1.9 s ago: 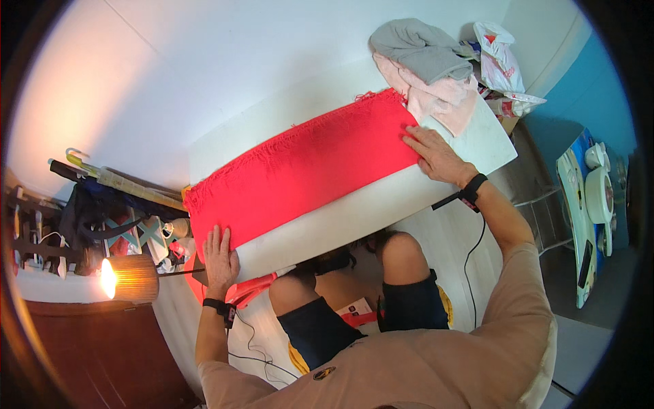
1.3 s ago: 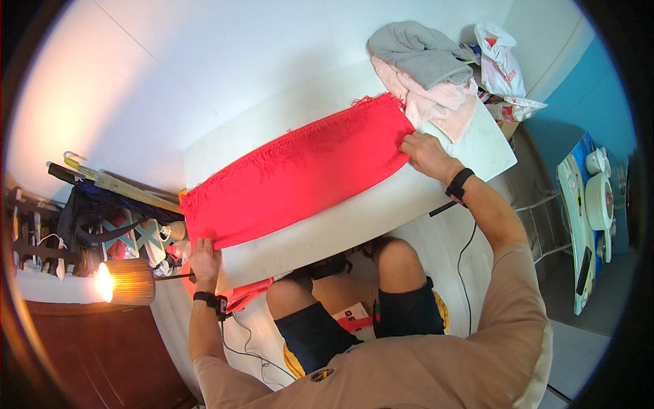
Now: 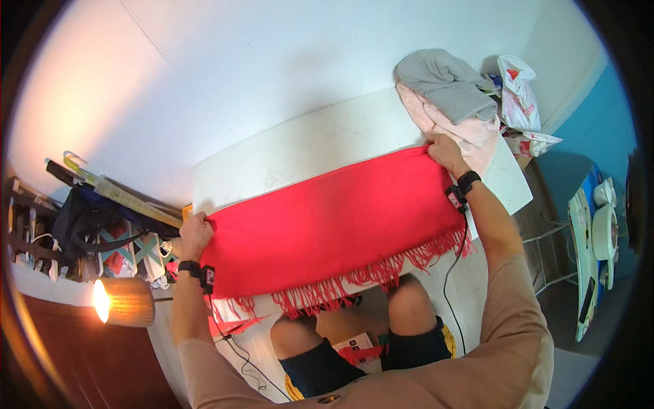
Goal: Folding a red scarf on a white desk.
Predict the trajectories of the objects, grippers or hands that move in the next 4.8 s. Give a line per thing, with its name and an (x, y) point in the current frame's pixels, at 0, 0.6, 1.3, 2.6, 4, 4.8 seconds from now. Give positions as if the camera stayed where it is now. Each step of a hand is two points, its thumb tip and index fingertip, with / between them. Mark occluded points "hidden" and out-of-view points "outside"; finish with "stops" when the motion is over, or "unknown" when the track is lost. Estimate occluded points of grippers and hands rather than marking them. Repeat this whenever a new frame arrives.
red fringed scarf: (329, 227) (324, 228) (324, 228) (256, 245) (241, 249) (249, 254)
left hand: (201, 222)/(202, 220) (279, 230)/(267, 203) (221, 243)/(206, 228) (220, 240)/(225, 234) (202, 266)/(196, 247) (213, 280)/(209, 265)
right hand: (433, 148)/(428, 146) (346, 213)/(341, 184) (430, 180)/(434, 157) (237, 279)/(215, 256) (296, 289)/(273, 276) (302, 245)/(302, 210)

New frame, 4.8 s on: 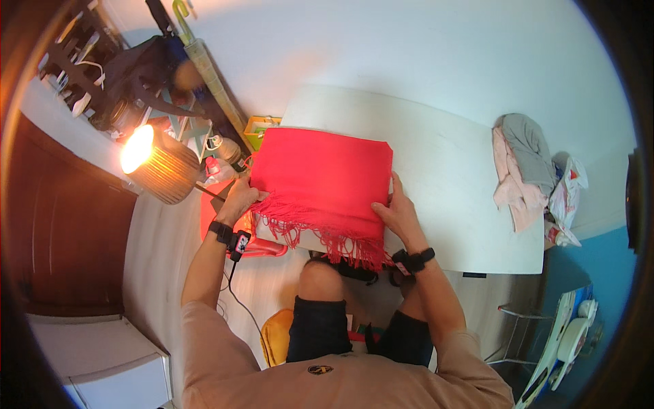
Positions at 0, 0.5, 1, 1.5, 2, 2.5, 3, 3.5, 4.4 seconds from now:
red fringed scarf: (322, 186) (402, 206) (418, 207) (418, 207) (418, 207) (413, 208) (379, 198) (375, 195) (382, 204)
left hand: (267, 193)/(268, 177) (344, 217)/(335, 195) (403, 216)/(397, 184) unknown
right hand: (378, 203)/(392, 175) (454, 223)/(466, 199) (429, 244)/(439, 220) (441, 191)/(452, 169) (455, 202)/(471, 183) (457, 219)/(454, 212) (372, 198)/(378, 184) (361, 196)/(362, 182) (385, 224)/(371, 208)

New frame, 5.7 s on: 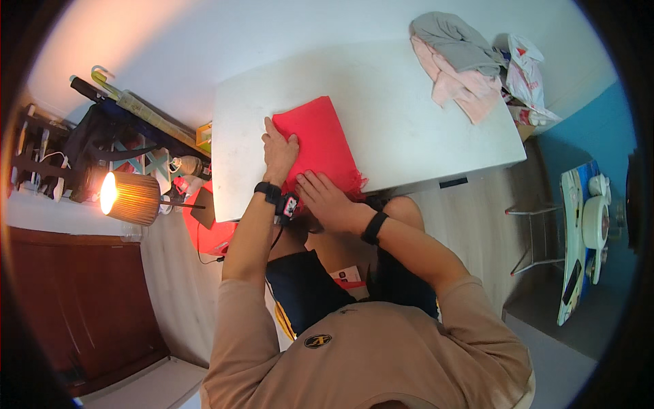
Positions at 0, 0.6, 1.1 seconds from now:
red fringed scarf: (319, 146) (314, 149) (312, 167)
left hand: (295, 137)/(266, 119) (296, 160)/(274, 139) (286, 157)/(279, 151)
right hand: (315, 212)/(300, 186) (337, 154)/(345, 127) (318, 166)/(306, 153)

